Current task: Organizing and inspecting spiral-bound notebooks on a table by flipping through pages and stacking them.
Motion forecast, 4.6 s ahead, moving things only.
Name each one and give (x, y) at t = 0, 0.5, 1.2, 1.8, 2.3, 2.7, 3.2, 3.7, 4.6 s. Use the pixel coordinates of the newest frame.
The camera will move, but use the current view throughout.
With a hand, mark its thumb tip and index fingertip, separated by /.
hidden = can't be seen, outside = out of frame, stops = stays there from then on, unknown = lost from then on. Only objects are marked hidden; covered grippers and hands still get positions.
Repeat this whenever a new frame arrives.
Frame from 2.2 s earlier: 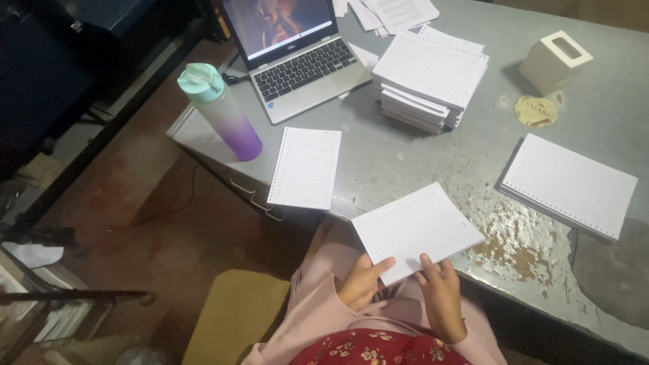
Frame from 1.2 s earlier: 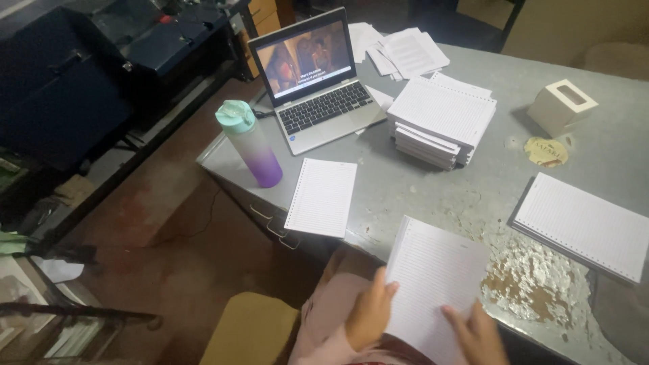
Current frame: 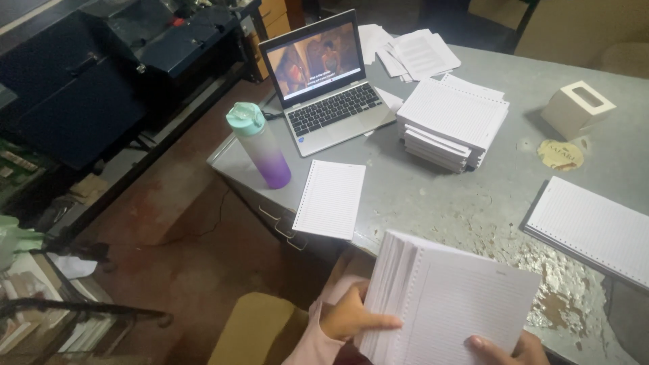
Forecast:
stack of punched lined pages: (451, 307) (452, 303) (440, 299) (433, 291) (440, 251) (437, 253) (437, 253) (433, 247) (433, 242)
left hand: (398, 325)/(394, 293) (400, 324)/(394, 300) (408, 310)/(392, 292) (401, 302)/(391, 279) (416, 247)/(402, 228) (406, 239)/(428, 221) (422, 256)/(443, 253) (431, 245)/(439, 244) (429, 246)/(436, 240)
right hand: (472, 340)/(474, 331) (476, 338)/(480, 331) (462, 319)/(477, 316) (458, 309)/(464, 310) (461, 261)/(468, 253) (459, 260)/(466, 254) (471, 262)/(483, 255) (459, 249)/(450, 237) (441, 254)/(446, 233)

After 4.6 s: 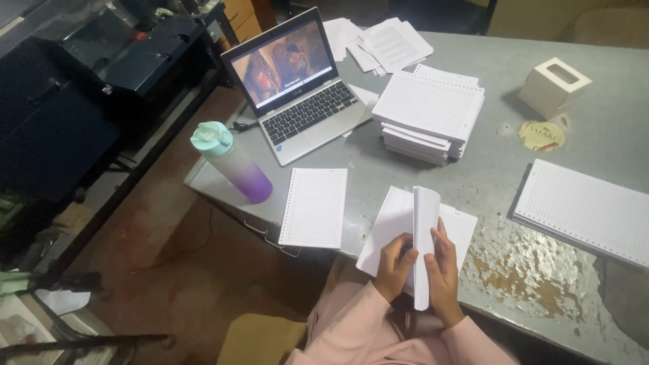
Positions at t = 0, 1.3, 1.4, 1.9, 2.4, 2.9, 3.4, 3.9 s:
left hand: (416, 250)/(423, 240) (415, 251)/(419, 232) (413, 246)/(421, 233) (413, 250)/(420, 232) (409, 247)/(415, 225) (414, 252)/(419, 233) (413, 248)/(419, 227) (414, 253)/(418, 226)

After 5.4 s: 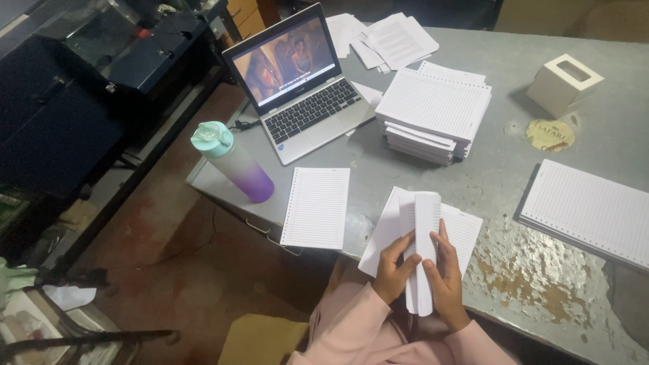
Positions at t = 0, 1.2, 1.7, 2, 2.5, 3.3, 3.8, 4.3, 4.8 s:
left hand: (420, 255)/(422, 228) (417, 251)/(422, 229) (409, 248)/(400, 216) (414, 250)/(420, 228) (420, 254)/(420, 227) (414, 249)/(424, 229) (422, 255)/(423, 230) stops

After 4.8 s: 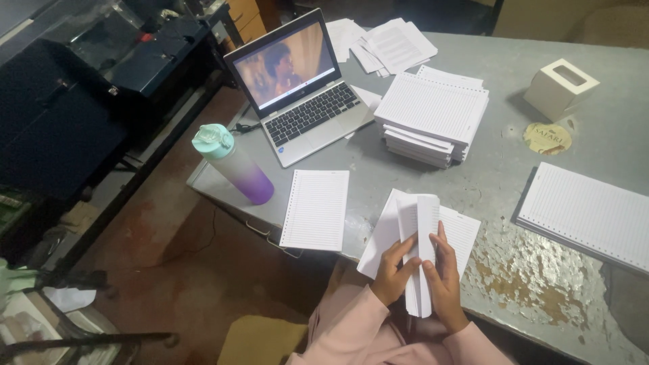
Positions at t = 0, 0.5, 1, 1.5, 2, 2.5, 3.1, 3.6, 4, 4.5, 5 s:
stack of punched lined pages: (420, 249) (421, 249) (421, 250) (421, 249) (420, 248) (420, 249) (417, 251) (423, 274) stops
thin batch of punched lined pages: hidden hidden hidden hidden hidden hidden (423, 254) (446, 260) (468, 255) (449, 265) (438, 275)
left hand: (420, 257)/(422, 231) (419, 255)/(416, 227) (411, 253)/(420, 230) (420, 256)/(418, 229) (417, 254)/(417, 224) (414, 253)/(409, 220) (416, 254)/(410, 224) (409, 252)/(411, 225) (417, 262)/(415, 242) (400, 260)/(407, 247) (398, 269)/(403, 263)
right hand: (427, 261)/(430, 237) (428, 261)/(432, 236) (426, 261)/(430, 236) (426, 260)/(430, 236) (428, 261)/(431, 236) (428, 260)/(431, 236) (473, 253)/(480, 229) (464, 270)/(461, 258) (471, 280)/(480, 266) (483, 282)/(503, 253) (466, 275)/(468, 262)

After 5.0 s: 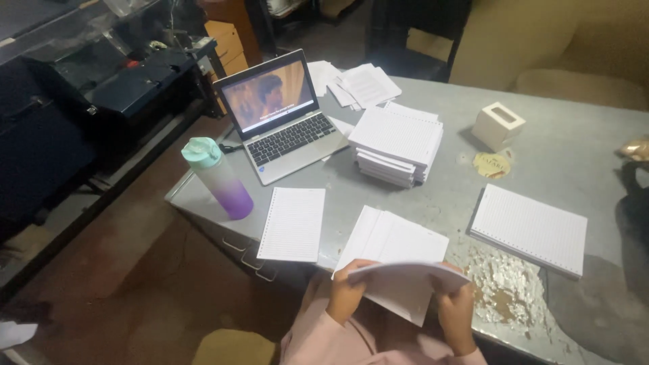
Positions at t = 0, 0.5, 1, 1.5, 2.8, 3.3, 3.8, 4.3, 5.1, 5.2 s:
stack of punched lined pages: (393, 246) (393, 246) (393, 246) (393, 246) (380, 249) (377, 241) (381, 225) stops
thin batch of punched lined pages: (408, 274) (404, 274) (441, 284) (550, 317) (535, 305) stops
left hand: (373, 274)/(377, 267) (366, 278)/(376, 267) (399, 298)/(404, 290) (375, 272)/(388, 272) (378, 244)/(387, 240) (382, 242)/(390, 239) (379, 247)/(383, 233) (382, 248)/(384, 235) (370, 244)/(383, 230) (377, 248)/(384, 229)
right hand: (432, 278)/(434, 266) (430, 283)/(434, 279) (492, 300)/(494, 286) (596, 351)/(606, 349) (422, 273)/(424, 265) (410, 256)/(407, 245) (388, 267)/(395, 244) stops

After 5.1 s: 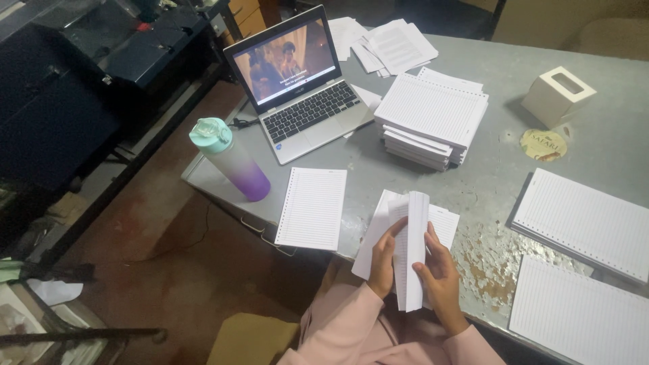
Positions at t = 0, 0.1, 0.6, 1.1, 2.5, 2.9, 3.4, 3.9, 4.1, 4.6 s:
left hand: (392, 237)/(408, 219) (400, 242)/(408, 218) (407, 242)/(408, 220) (398, 240)/(392, 213) (395, 237)/(406, 218) (408, 243)/(407, 218) (407, 241)/(406, 217) (398, 239)/(412, 221) (408, 246)/(410, 220) (411, 245)/(409, 221)

